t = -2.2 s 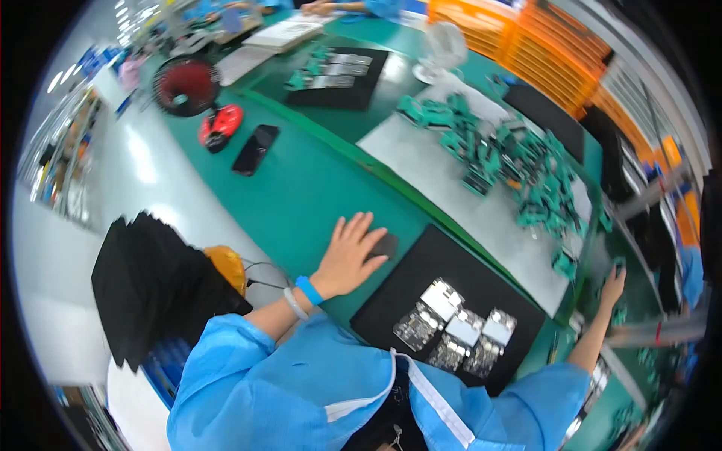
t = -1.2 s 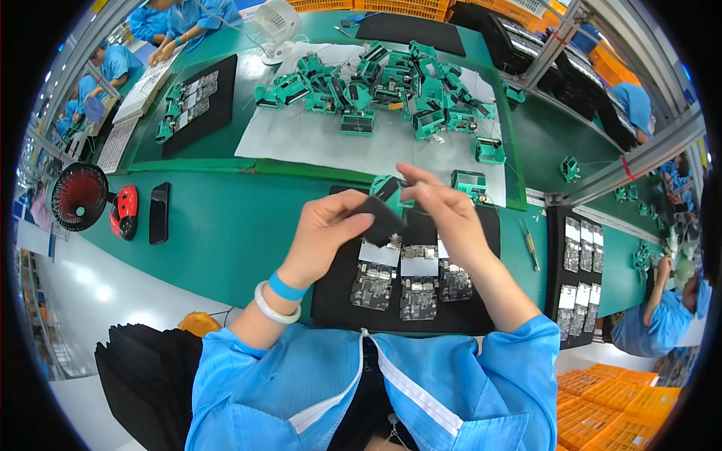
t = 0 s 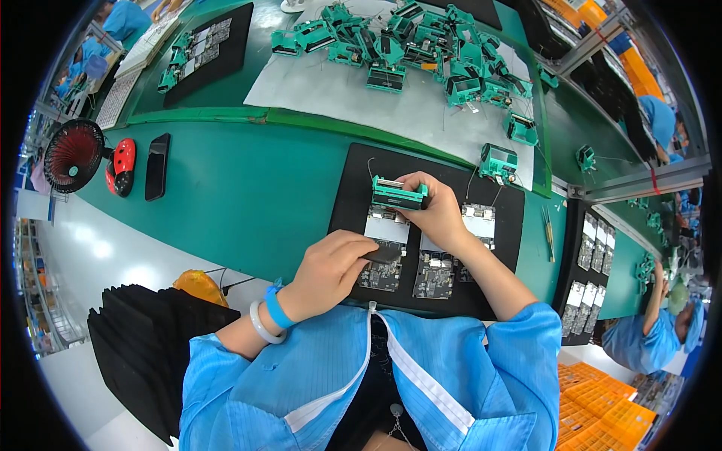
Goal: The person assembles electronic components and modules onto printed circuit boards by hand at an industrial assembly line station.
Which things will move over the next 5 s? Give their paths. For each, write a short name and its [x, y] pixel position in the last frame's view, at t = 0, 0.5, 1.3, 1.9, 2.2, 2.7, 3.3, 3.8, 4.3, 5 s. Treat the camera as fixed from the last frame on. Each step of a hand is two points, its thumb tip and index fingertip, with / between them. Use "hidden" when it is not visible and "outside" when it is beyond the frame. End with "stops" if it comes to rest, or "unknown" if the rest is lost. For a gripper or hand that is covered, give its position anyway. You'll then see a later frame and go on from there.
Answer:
small dark gray square pad: [384, 254] [396, 238] [397, 235] [398, 228] [438, 241] [421, 292] [418, 299] [420, 298] [428, 296] [438, 245]
green printer module: [498, 162] [498, 162] [498, 162] [498, 162] [498, 162] [511, 181] [435, 202] stops
circuit board with white label: [384, 246] [386, 254] [386, 254] [386, 251] [386, 244] [386, 231] stops
circuit board with white label: [435, 264] [435, 264] [435, 264] [435, 264] [435, 264] [424, 242] [420, 253] [423, 248] [425, 249] [424, 263]
left hand: [366, 262]/[372, 248] [378, 249]/[387, 235] [382, 244]/[389, 233] [379, 240]/[384, 230] [429, 252]/[427, 236] [413, 297]/[402, 286] [409, 305]/[398, 291] [413, 303]/[398, 293] [417, 300]/[406, 291] [416, 254]/[428, 241]
right hand: [397, 211]/[403, 196] [397, 213]/[402, 196] [395, 213]/[401, 199] [418, 200]/[429, 146] [517, 169]/[522, 157] [501, 192]/[513, 177] [435, 224]/[444, 207] [436, 220]/[448, 207] [436, 222]/[448, 210] [435, 221]/[443, 206]

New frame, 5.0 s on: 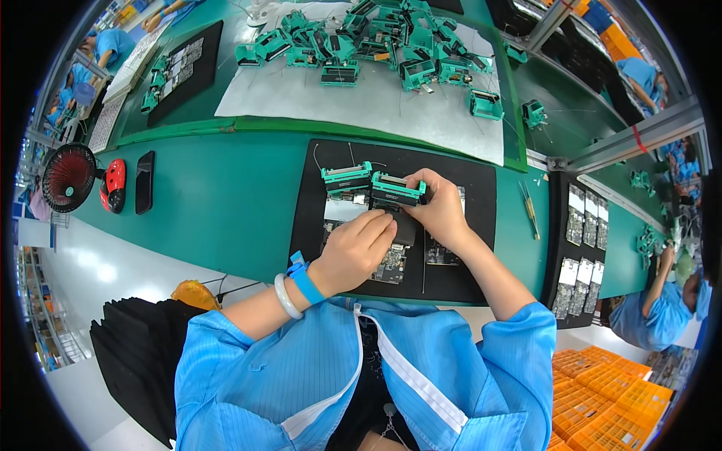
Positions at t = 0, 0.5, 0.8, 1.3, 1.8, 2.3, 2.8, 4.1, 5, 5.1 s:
small dark gray square pad: [403, 229] [403, 228] [406, 228] [400, 230] [404, 230] [402, 226] [404, 226] [443, 294] [445, 292] [449, 291]
green printer module: [534, 113] [534, 113] [534, 113] [534, 113] [534, 113] [543, 103] [542, 105] [489, 193] [461, 191] [462, 191]
circuit board with white label: [390, 248] [391, 249] [391, 248] [386, 245] [391, 245] [390, 242] [390, 242] [390, 227] stops
left hand: [382, 240]/[392, 226] [385, 238]/[392, 226] [387, 236]/[393, 227] [383, 239]/[390, 229] [388, 242]/[392, 233] [386, 240]/[392, 229] [386, 238]/[394, 229] [441, 294]/[429, 283] stops
right hand: [403, 207]/[409, 191] [404, 207]/[409, 191] [402, 206]/[408, 193] [395, 207]/[401, 191] [520, 117]/[541, 100] [530, 118]/[547, 111] [527, 110]/[538, 108] [474, 212]/[487, 194] [456, 207]/[467, 195] [456, 207]/[466, 195]

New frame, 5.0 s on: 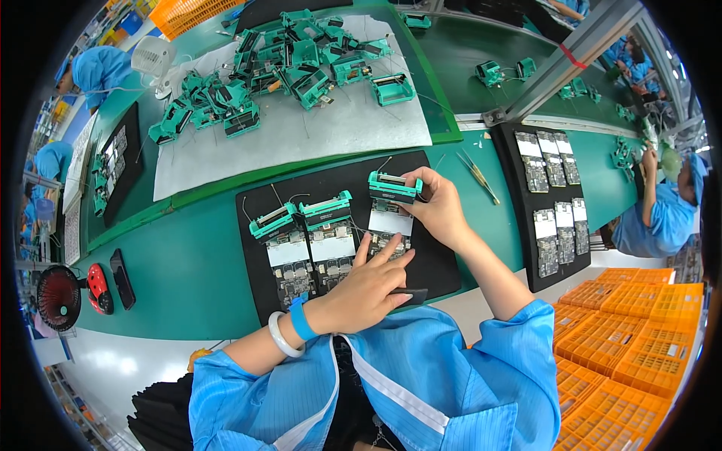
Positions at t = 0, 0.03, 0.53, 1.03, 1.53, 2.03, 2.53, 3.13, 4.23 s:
small dark gray square pad: [412, 295] [414, 293] [404, 231] [406, 229] [407, 231] [368, 300] [309, 197] [217, 261] [218, 266]
green printer module: [273, 222] [273, 222] [273, 222] [273, 222] [273, 222] [273, 222] [279, 194] [274, 197] [94, 253]
green printer module: [326, 210] [326, 210] [326, 210] [326, 210] [326, 210] [326, 210] [324, 182] [326, 184] [103, 215]
green printer module: [395, 188] [395, 188] [392, 186] [391, 189] [392, 189] [399, 173] [370, 177] [383, 175] [126, 174]
black foam mat: [344, 239] [344, 239] [344, 239] [344, 239] [344, 239] [344, 239] [344, 239] [351, 236] [166, 222]
circuit board with white label: [292, 268] [292, 268] [292, 268] [292, 268] [292, 268] [292, 268] [292, 268] [292, 268] [125, 283]
circuit board with white label: [334, 257] [334, 257] [334, 257] [334, 257] [334, 257] [334, 257] [334, 257] [334, 257] [134, 252]
circuit board with white label: [390, 232] [390, 232] [393, 246] [393, 247] [391, 247] [388, 239] [389, 243] [404, 234] [173, 202]
left hand: [408, 298]/[395, 291] [408, 297]/[398, 290] [386, 244]/[395, 229] [393, 239]/[394, 231] [393, 241]/[394, 235] [353, 300]/[345, 294] [305, 198]/[294, 195] [224, 265]/[213, 255] [128, 299]/[126, 285]
right hand: [400, 204]/[406, 189] [400, 203]/[405, 188] [396, 203]/[402, 187] [394, 201]/[402, 190] [398, 204]/[403, 190] [407, 195]/[415, 160] [374, 188]/[374, 150] [459, 223]/[458, 207] [283, 206]/[269, 176]

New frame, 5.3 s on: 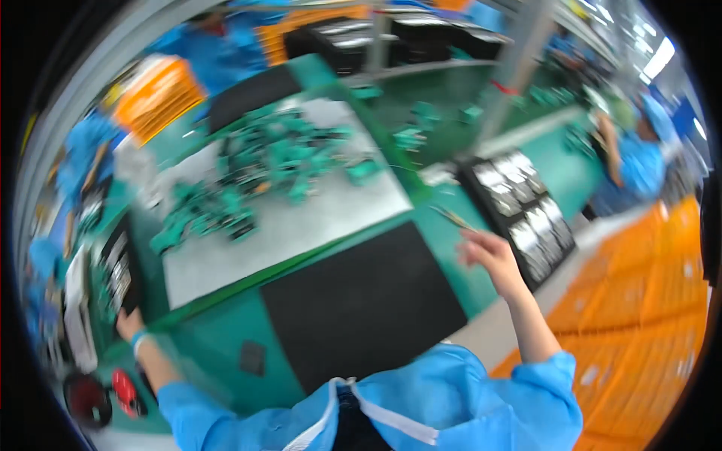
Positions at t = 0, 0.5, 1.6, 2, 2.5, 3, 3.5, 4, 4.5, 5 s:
circuit board with white label: [529, 252] [529, 252] [448, 299] [320, 340] stops
circuit board with white label: [544, 237] [544, 237] [498, 263] [371, 315] [366, 319] [360, 310] [360, 310] [360, 310] [360, 310] [369, 318]
circuit board with white label: [553, 221] [552, 218] [523, 247] [389, 282] [399, 294] stops
metal tweezers: [453, 219] [453, 219] [453, 219] [453, 219] [446, 216] [411, 268] [397, 269] [397, 269] [398, 267] [366, 291]
left hand: [130, 307]/[123, 304] [130, 363]/[119, 320] [440, 328]/[440, 326] [320, 366]/[309, 367] [376, 359]/[365, 322] [417, 331]/[403, 294] [416, 330]/[398, 291] [416, 329]/[398, 291] [417, 327]/[400, 288] [383, 355]/[363, 319]
right hand: [469, 246]/[462, 233] [540, 229]/[554, 223] [511, 269]/[517, 241] [387, 311]/[397, 276] [445, 228]/[454, 213] [422, 277]/[414, 261] [409, 292]/[398, 275] [408, 295]/[399, 274] [408, 292]/[399, 274] [378, 315]/[368, 298]

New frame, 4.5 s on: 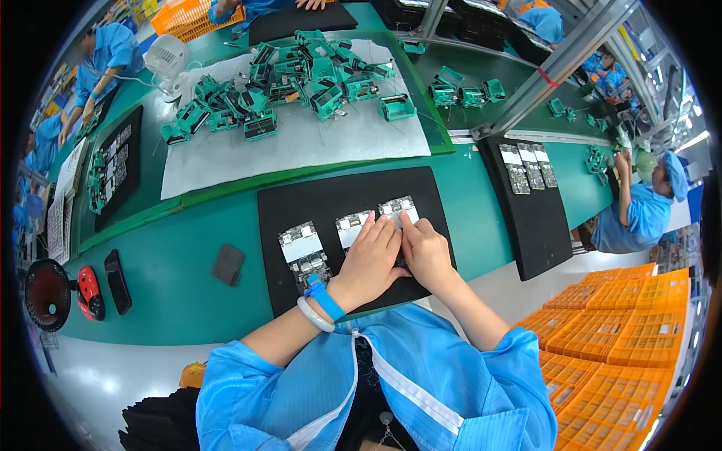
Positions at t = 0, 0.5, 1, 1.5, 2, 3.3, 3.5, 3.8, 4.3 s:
metal tweezers: [402, 210] [360, 224] [359, 224] [363, 227] [307, 241] [303, 242] [323, 227] [458, 168] [461, 180]
left hand: [406, 274]/[400, 228] [366, 294]/[356, 249] [367, 292]/[357, 249] [343, 306]/[325, 247] [336, 305]/[312, 266] [333, 302]/[314, 269] [327, 303]/[311, 264] [315, 307]/[307, 256] [309, 289]/[285, 249]
right hand: [406, 235]/[402, 214] [372, 249]/[365, 229] [371, 252]/[363, 230] [374, 253]/[367, 234] [328, 264]/[318, 244] [323, 270]/[310, 245] [347, 244]/[342, 219] [457, 173]/[463, 165] [430, 100]/[440, 86]

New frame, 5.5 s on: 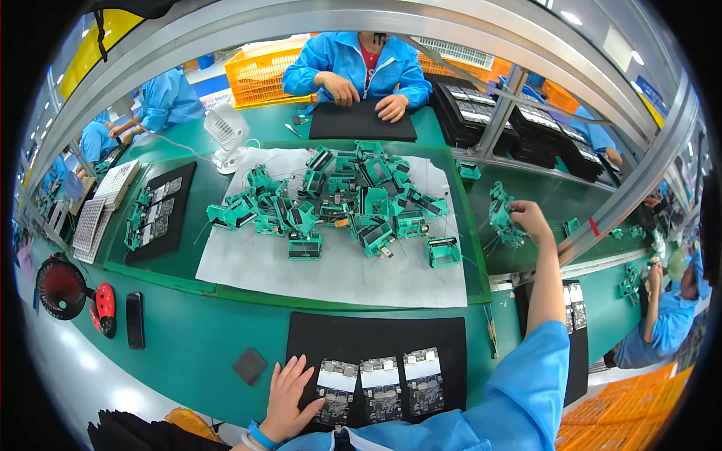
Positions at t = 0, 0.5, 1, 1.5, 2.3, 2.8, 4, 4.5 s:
small dark gray square pad: [249, 365] [249, 365] [236, 370] [308, 367] [336, 419] [323, 411] [341, 383] [343, 382]
bunch of green printer modules: [504, 214] [397, 278] [389, 286] stops
green printer module: hidden hidden [371, 309] [336, 353] [333, 336] [331, 346] [327, 351] [323, 353]
right hand: [511, 216]/[505, 206] [419, 288]/[405, 267] [377, 324]/[374, 311] [340, 377]/[341, 358] [339, 353]/[341, 337] [339, 359]/[337, 346] [338, 359]/[336, 349] [336, 278]/[362, 271]

